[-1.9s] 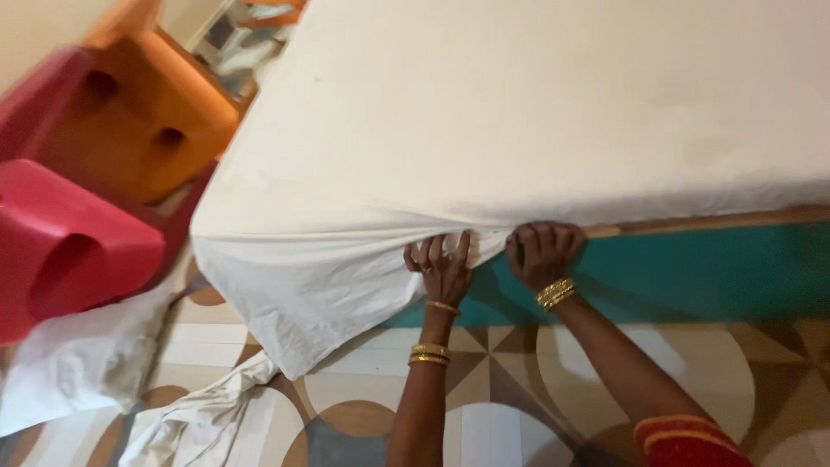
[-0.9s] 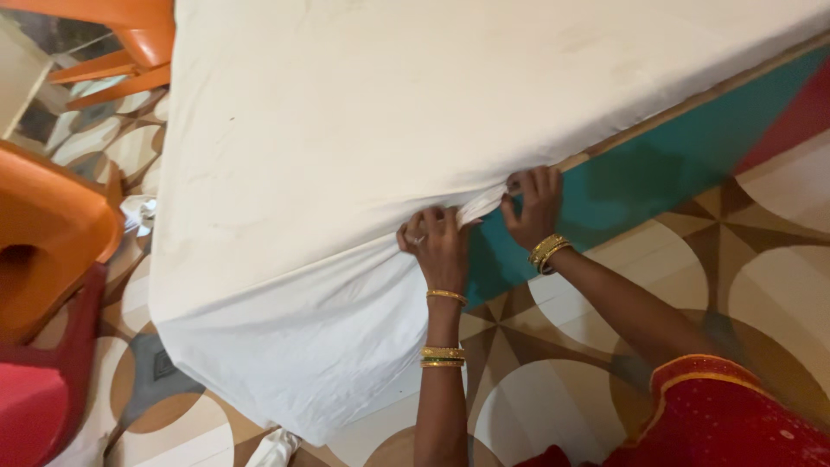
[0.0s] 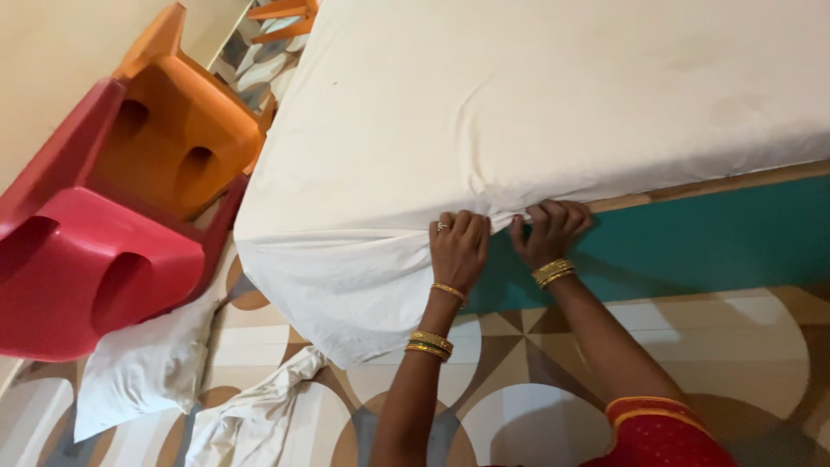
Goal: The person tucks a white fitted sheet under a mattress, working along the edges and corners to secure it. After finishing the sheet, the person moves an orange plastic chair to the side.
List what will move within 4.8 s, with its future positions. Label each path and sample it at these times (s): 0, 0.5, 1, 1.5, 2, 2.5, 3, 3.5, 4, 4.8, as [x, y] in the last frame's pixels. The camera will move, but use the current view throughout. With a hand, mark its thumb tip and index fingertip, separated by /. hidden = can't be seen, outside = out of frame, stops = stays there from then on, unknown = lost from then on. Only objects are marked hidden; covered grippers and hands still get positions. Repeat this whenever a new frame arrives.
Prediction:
white fitted sheet: [499, 123] [472, 107] [456, 122] [462, 122] [443, 129] [446, 127] [471, 119] [435, 128] [437, 131] [460, 117]
left hand: [486, 223]/[480, 228] [473, 223]/[474, 207] [486, 237]/[490, 212] [486, 243]/[487, 217] [485, 239]/[480, 222] [478, 235]/[473, 212] [463, 234]/[466, 215] [460, 236]/[453, 218] [471, 234]/[466, 206] [526, 239]/[515, 219]
right hand: [519, 215]/[531, 212] [504, 218]/[506, 207] [501, 218]/[498, 202] [491, 234]/[495, 212] [490, 219]/[499, 213] [486, 213]/[493, 208] [477, 233]/[479, 213] [465, 221]/[473, 221] [476, 226]/[471, 208] [519, 225]/[528, 217]

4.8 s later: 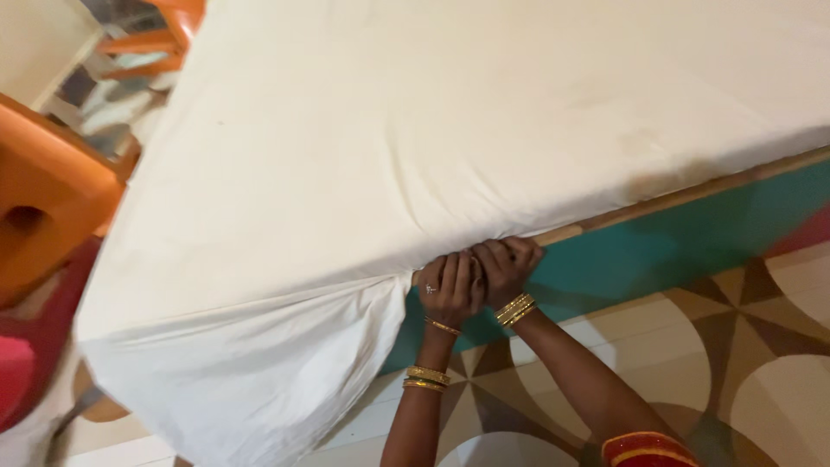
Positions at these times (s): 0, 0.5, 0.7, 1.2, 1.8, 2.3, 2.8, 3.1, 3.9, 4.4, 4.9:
white fitted sheet: [396, 149] [374, 164] [381, 164] [386, 166] [416, 144] [423, 153] [404, 146] [393, 133] [431, 142] [420, 136] [366, 151]
left hand: [478, 272]/[465, 251] [486, 251]/[466, 231] [485, 265]/[467, 233] [407, 291]/[388, 280] [375, 266]/[368, 254] [380, 275]/[366, 247] [378, 273]/[378, 259] [373, 276]/[376, 267] [373, 290]/[369, 278] [372, 291]/[370, 273] [388, 286]/[387, 253]
right hand: [469, 257]/[477, 247] [467, 239]/[477, 235] [472, 228]/[477, 226] [412, 262]/[414, 255] [393, 274]/[386, 259] [404, 259]/[395, 244] [400, 265]/[399, 248] [401, 265]/[405, 248] [397, 281]/[400, 265] [397, 277]/[398, 263] [421, 249]/[424, 237]

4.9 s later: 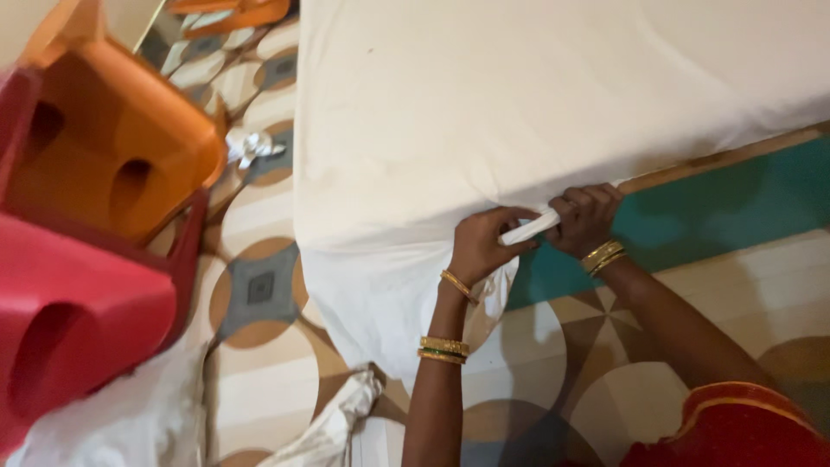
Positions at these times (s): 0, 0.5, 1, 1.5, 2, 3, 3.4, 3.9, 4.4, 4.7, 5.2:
white fitted sheet: [512, 110] [516, 121] [526, 135] [557, 118] [565, 108] [545, 117] [525, 130] [540, 112] [546, 102] [525, 110] [520, 122]
left hand: [534, 247]/[534, 213] [531, 243]/[528, 220] [511, 231]/[527, 220] [519, 253]/[527, 231] [516, 247]/[522, 234] [566, 267]/[535, 232] [562, 244]/[531, 223] [574, 246]/[548, 206] [573, 242]/[538, 215] [574, 246]/[542, 222] [576, 232]/[556, 213]
right hand: [549, 216]/[555, 203] [531, 226]/[541, 210] [563, 223]/[549, 205] [571, 222]/[564, 208] [561, 236]/[561, 221] [545, 233]/[549, 231] [541, 224]/[544, 219] [563, 220]/[567, 205] [551, 233]/[555, 214] [550, 228]/[556, 216] [559, 217]/[565, 208]

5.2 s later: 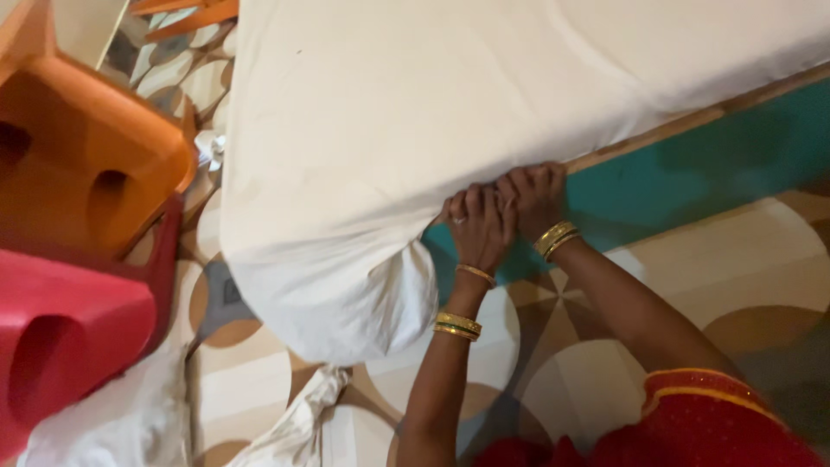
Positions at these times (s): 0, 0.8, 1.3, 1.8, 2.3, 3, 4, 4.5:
white fitted sheet: [447, 97] [447, 137] [497, 89] [492, 72] [470, 93] [485, 87] [443, 104] [504, 37]
left hand: [512, 203]/[492, 186] [417, 215]/[410, 200] [392, 214]/[390, 200] [402, 222]/[395, 220] [403, 227]/[377, 214] [406, 223]/[395, 213] [414, 229]/[417, 216] [403, 221]/[411, 215]
right hand: [499, 189]/[503, 180] [451, 215]/[449, 200] [446, 211]/[443, 190] [430, 220]/[430, 202] [417, 224]/[424, 207] [427, 218]/[446, 209] [445, 220]/[452, 201] [446, 209]/[441, 202]

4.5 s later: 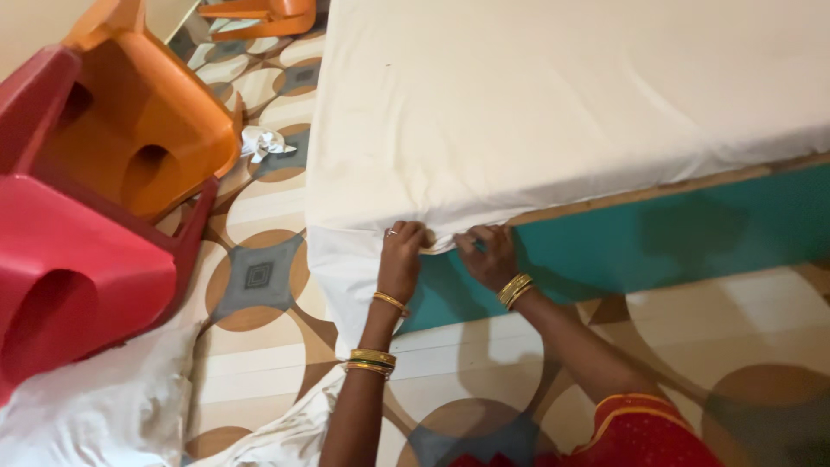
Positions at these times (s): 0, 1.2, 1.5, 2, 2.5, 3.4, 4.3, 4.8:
white fitted sheet: [532, 104] [467, 132] [487, 128] [499, 131] [489, 132] [496, 136] [474, 139] [474, 155]
left hand: [419, 245]/[427, 241] [440, 253]/[447, 241] [427, 252]/[445, 236] [443, 264]/[446, 238] [455, 253]/[449, 244] [456, 247]/[452, 228] [477, 249]/[461, 233] [456, 267]/[452, 245]
right hand: [457, 242]/[455, 234] [458, 234]/[457, 233] [478, 242]/[467, 236] [464, 246]/[464, 230] [469, 259]/[471, 239] [463, 233]/[471, 226] [470, 232]/[475, 227] [472, 227]/[476, 225]

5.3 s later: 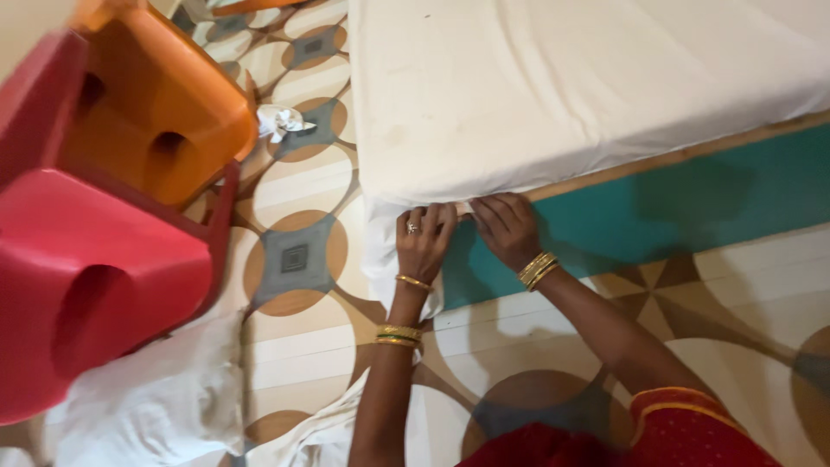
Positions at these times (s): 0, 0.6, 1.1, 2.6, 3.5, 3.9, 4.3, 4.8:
white fitted sheet: [558, 91] [540, 94] [551, 97] [542, 87] [550, 83] [535, 68] [525, 86] [567, 68]
left hand: [443, 223]/[448, 205] [465, 231]/[454, 217] [448, 230]/[454, 209] [458, 231]/[442, 216] [393, 232]/[393, 209] [423, 236]/[411, 215] [425, 230]/[420, 224] [438, 230]/[421, 209]
right hand: [475, 215]/[476, 204] [468, 221]/[472, 215] [469, 211]/[470, 205] [446, 215]/[453, 214] [430, 231]/[426, 215] [422, 225]/[422, 210] [425, 225]/[431, 221] [440, 231]/[434, 215]

